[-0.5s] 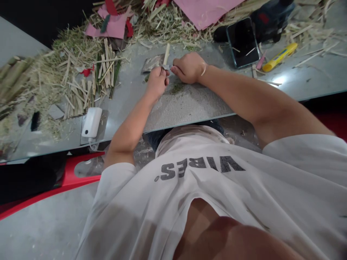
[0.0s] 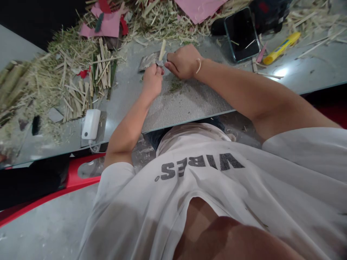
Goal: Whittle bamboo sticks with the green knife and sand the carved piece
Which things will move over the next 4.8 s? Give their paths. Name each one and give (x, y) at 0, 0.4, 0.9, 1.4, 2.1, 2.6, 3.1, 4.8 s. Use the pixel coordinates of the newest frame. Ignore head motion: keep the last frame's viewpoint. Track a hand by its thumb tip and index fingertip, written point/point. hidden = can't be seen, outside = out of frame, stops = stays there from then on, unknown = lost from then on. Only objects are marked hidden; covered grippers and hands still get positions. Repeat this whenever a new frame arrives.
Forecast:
pale bamboo stick: (159, 63) (157, 63) (155, 64) (161, 65) (166, 73) (166, 58) (166, 62) hidden
green-handled knife: (169, 64) (169, 61) (171, 50) (171, 63) (173, 59) (175, 56) (176, 55) (171, 57)
right hand: (164, 63)/(168, 70) (163, 63)/(172, 59) (170, 48)/(173, 58) (167, 64)/(173, 63) (179, 42)/(188, 48) (171, 58)/(178, 55) (171, 56)/(176, 54) (165, 57)/(172, 57)

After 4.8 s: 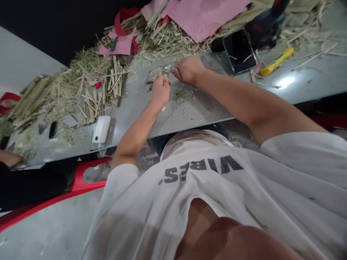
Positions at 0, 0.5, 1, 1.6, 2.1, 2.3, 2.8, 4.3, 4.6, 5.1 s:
pale bamboo stick: hidden (165, 83) (170, 86) (169, 82) (171, 75) (176, 76) (173, 58) (178, 77) (175, 74) (173, 67)
green-handled knife: (176, 70) (187, 57) (180, 69) (188, 59) (192, 64) (192, 65) (182, 69) (188, 57) (187, 60) (180, 75)
right hand: (171, 70)/(177, 69) (182, 59)/(186, 61) (177, 71)/(181, 73) (178, 64)/(184, 71) unknown

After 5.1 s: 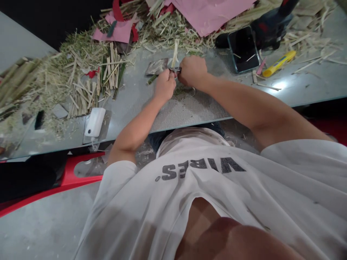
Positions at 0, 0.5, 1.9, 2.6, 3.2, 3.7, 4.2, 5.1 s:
pale bamboo stick: (174, 61) hidden (173, 69) (173, 72) (170, 70) (169, 68) (168, 70) (173, 71)
green-handled knife: (181, 70) (187, 56) (184, 61) (185, 59) (185, 58) (189, 58) (193, 59) (182, 65)
right hand: (180, 72)/(182, 71) (189, 62)/(190, 59) (183, 64)/(184, 63) (190, 63)/(191, 59) (184, 57)/(188, 57) unknown

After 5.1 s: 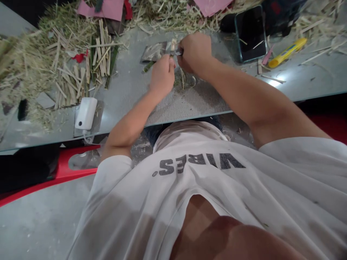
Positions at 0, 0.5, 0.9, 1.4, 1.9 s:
left hand: (172, 58)/(174, 71) (169, 62)/(173, 69) (168, 64)/(172, 72) (173, 63)/(169, 67) (167, 63)/(166, 69)
right hand: (183, 57)/(184, 56) (187, 51)/(188, 48) (188, 54)/(187, 50) (182, 56)/(186, 48) (174, 52)/(181, 53)

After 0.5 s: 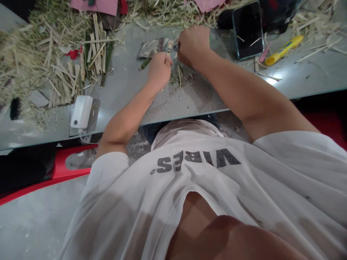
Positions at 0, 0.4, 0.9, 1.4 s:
left hand: (166, 58)/(170, 66) (165, 60)/(169, 69) (170, 60)/(166, 63) (164, 59)/(162, 65)
right hand: (184, 47)/(186, 45) (185, 51)/(184, 47) (179, 53)/(183, 44) (171, 48)/(178, 49)

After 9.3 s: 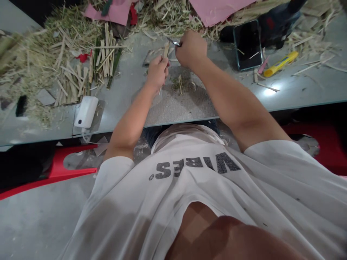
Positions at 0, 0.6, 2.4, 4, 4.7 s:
pale bamboo stick: (164, 61) (165, 64) hidden hidden (162, 71)
green-handled knife: (176, 53) (178, 52) (167, 48) (182, 57) (156, 48)

